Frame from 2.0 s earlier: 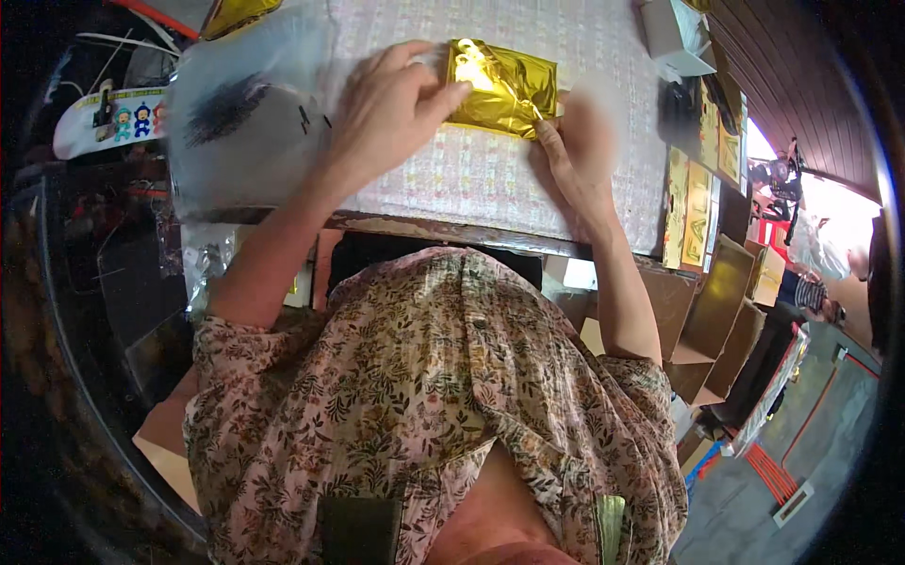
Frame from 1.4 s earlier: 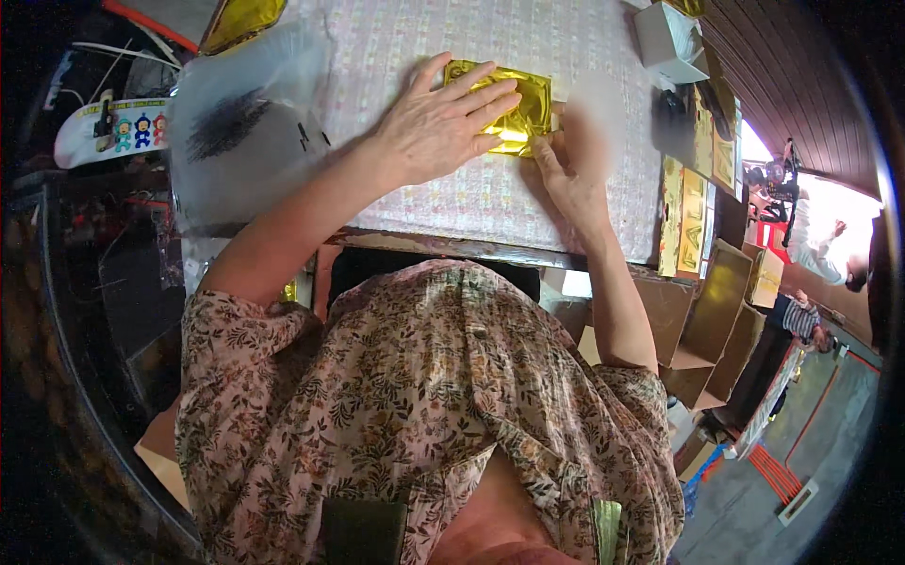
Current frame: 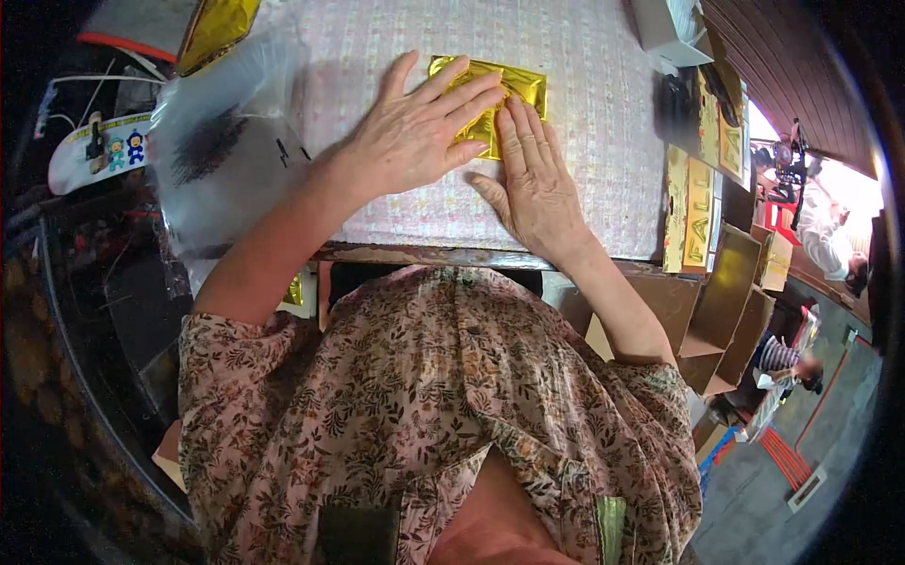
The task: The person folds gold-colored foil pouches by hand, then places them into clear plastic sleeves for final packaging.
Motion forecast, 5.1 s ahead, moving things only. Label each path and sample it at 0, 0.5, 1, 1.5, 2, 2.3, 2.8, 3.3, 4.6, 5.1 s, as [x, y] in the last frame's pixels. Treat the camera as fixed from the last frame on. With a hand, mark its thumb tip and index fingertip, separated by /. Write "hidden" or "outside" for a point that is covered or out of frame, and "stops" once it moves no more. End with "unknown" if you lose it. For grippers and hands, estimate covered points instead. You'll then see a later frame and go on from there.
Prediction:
folded gold foil pouch: [491, 107] [487, 106] [493, 112] [497, 105] [493, 97] [480, 124] [487, 150] [495, 165] [739, 264] [740, 262]
left hand: [478, 141]/[495, 88] [473, 144]/[491, 93] [476, 143]/[497, 94] [474, 135]/[494, 88] [450, 127]/[447, 122] [466, 101]/[469, 70] [463, 132]/[471, 113] [479, 148]/[486, 128] [686, 156]/[686, 141] [706, 158]/[700, 156]

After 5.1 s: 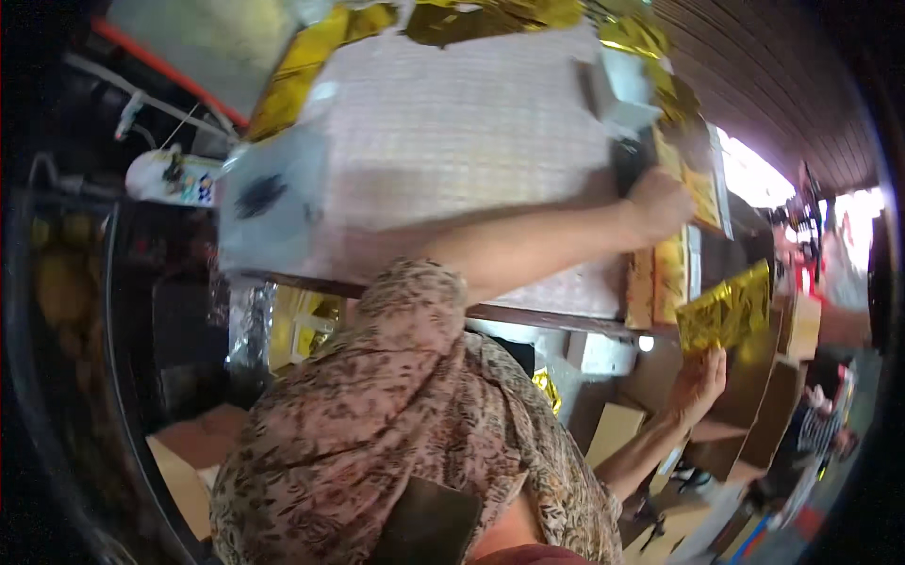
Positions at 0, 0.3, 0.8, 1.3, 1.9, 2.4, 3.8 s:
folded gold foil pouch: [727, 311] [712, 293] [558, 183] [543, 165] [596, 189] [500, 203] [461, 210]
cardboard backing card: [693, 177] [709, 143] [459, 209] stops
small white ribbon coil: hidden hidden hidden [322, 88] [460, 190] [452, 201] hidden
left hand: [676, 213]/[671, 213] [696, 124]/[691, 118] [351, 102]/[352, 101] [308, 88]/[307, 90] [445, 196]/[442, 195] [408, 225]/[398, 175] [489, 207]/[506, 165]
right hand: [713, 350]/[709, 343] [689, 336]/[685, 315] [582, 225]/[573, 222] [557, 211]/[549, 210] [609, 229]/[605, 225] [535, 236]/[527, 242] [492, 233]/[497, 189]

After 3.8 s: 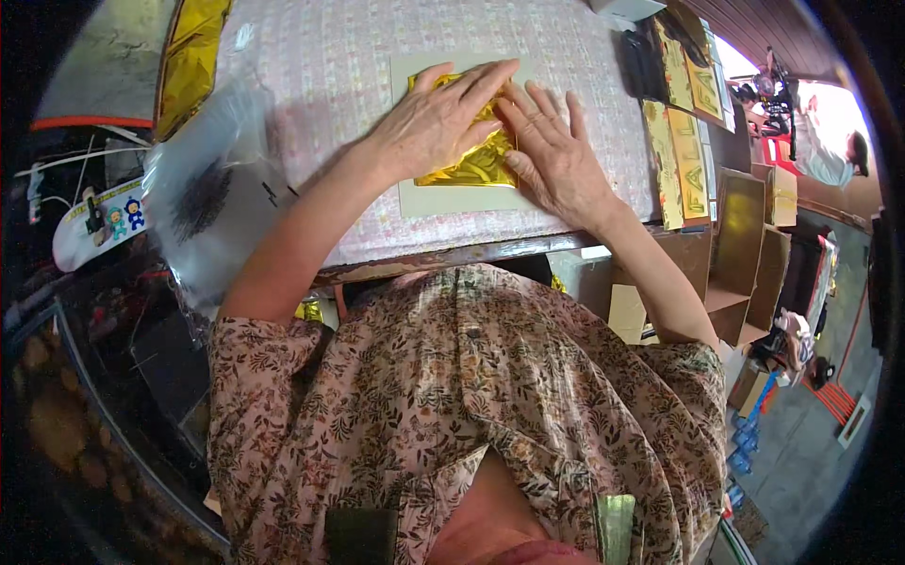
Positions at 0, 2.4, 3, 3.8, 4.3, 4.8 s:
left hand: [497, 121]/[509, 70] [494, 175]/[498, 100] [497, 190]/[501, 119] [499, 185]/[508, 118] [498, 180]/[508, 116] [493, 171]/[505, 112]
right hand: [508, 152]/[504, 100] outside outside [517, 38]/[504, 38] [500, 39]/[496, 53] [520, 64]/[523, 68]

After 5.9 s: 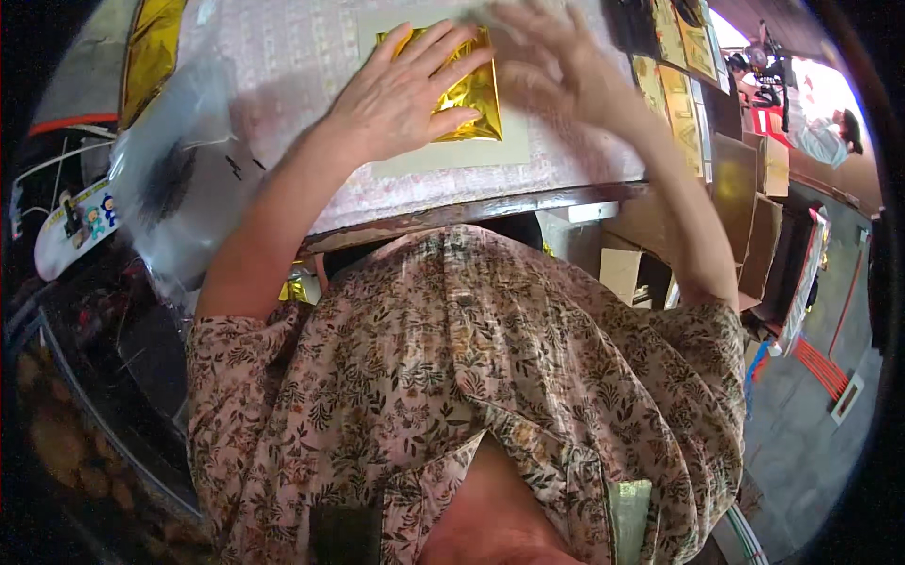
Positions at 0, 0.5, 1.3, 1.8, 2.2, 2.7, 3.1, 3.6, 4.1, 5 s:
folded gold foil pouch: [443, 85] [445, 81] [448, 84] [453, 81] [453, 76] [525, 49] [618, 60] [528, 108] [527, 121] [526, 110]
cardboard backing card: [443, 88] [443, 88] [443, 88] [443, 88] [450, 81] [514, 56] [540, 74] [535, 111] [538, 117] [531, 123]
left hand: [471, 107]/[487, 50] [472, 119]/[475, 36] [484, 132]/[473, 37] [489, 127]/[479, 29] [487, 124]/[478, 27] [444, 5]/[462, 24] [479, 9]/[513, 43] outside outside outside
right hand: [515, 75]/[506, 8] [485, 137]/[484, 49] [525, 72]/[530, 32] [524, 54]/[524, 66] [499, 76]/[504, 82] [576, 78]/[555, 65] [598, 102]/[569, 79] [582, 128]/[578, 131] [582, 139]/[575, 132] [580, 141]/[576, 145]

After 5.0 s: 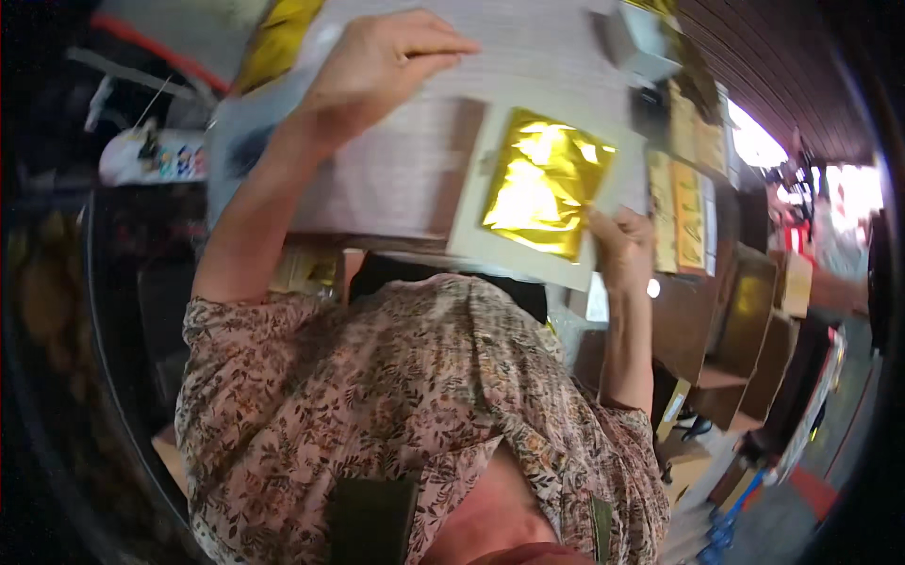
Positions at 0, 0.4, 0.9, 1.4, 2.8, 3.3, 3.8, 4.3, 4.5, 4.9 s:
folded gold foil pouch: [547, 184] [600, 127] [558, 130] [557, 140] [550, 181] [542, 184] [546, 168] [544, 161] stops
cardboard backing card: [544, 189] [584, 134] [536, 139] [543, 150] [548, 185] [541, 188] [543, 174] [539, 169] stops
thin white straw: [404, 59] [322, 141] [279, 198] hidden [451, 123] [456, 136] hidden hidden hidden hidden
clear plastic sleeve: [262, 153] [262, 153] [269, 159] [272, 155] [433, 100] [426, 103] [424, 116] [431, 122] stops
left hand: [448, 69]/[458, 54] [269, 178]/[270, 163] [286, 184]/[284, 174] [271, 165]/[270, 164] [447, 127]/[444, 114] [440, 133]/[435, 126] [456, 147]/[446, 147] [475, 159]/[460, 156] [481, 163]/[468, 161] [475, 164]/[455, 161]
right hand: [587, 216]/[584, 219] [629, 168]/[623, 154] [594, 165]/[587, 156] [590, 174]/[583, 165] [586, 203]/[580, 202] [579, 203]/[575, 207] [579, 190]/[578, 195] [579, 179]/[576, 186] [575, 181]/[571, 183] [581, 176]/[577, 183]

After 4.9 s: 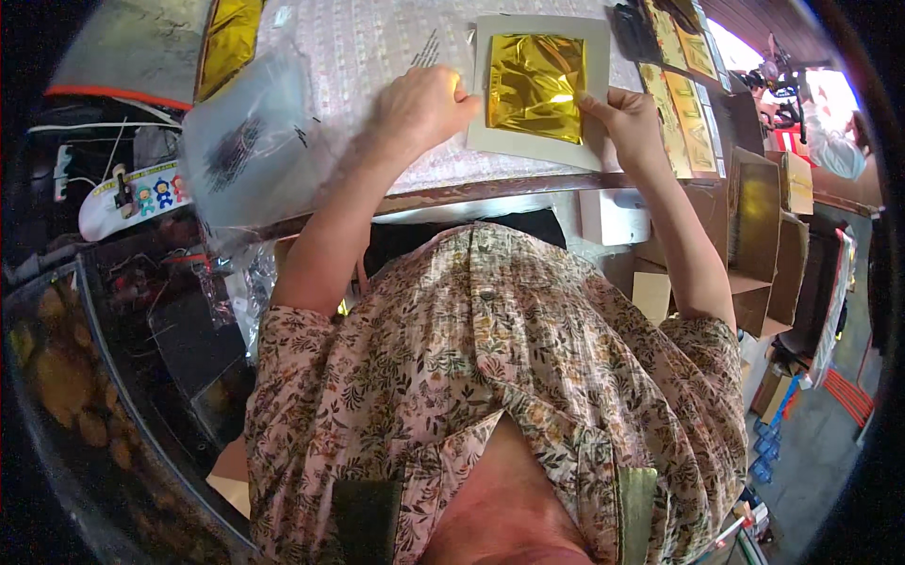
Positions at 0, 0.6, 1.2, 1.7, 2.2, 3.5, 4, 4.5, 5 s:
folded gold foil pouch: [536, 88] [540, 85] [540, 91] [542, 85] [544, 81] [490, 38] [472, 61] [461, 79] [449, 82]
cardboard backing card: [537, 92] [541, 89] [541, 95] [543, 91] [544, 86] [491, 45] [468, 69] [455, 86] [444, 89]
clear plastic sleeve: [414, 71] [425, 65] [428, 58] [428, 47] [425, 52] [476, 38] [461, 68] [449, 85] [444, 89]
left hand: [470, 105]/[447, 107] [479, 107]/[452, 111] [468, 103]/[458, 111] [469, 89]/[461, 92] [465, 91]/[452, 98] [473, 79]/[456, 78] [402, 48]/[438, 15] [455, 55]/[494, 26] [490, 61]/[527, 40]
right hand: [577, 97]/[575, 105] [581, 100]/[578, 106] [579, 104]/[576, 114] [581, 102]/[578, 109] [582, 96]/[580, 103] [525, 65]/[525, 71] [529, 87]/[519, 90] [521, 107]/[507, 107] [516, 114]/[501, 110]

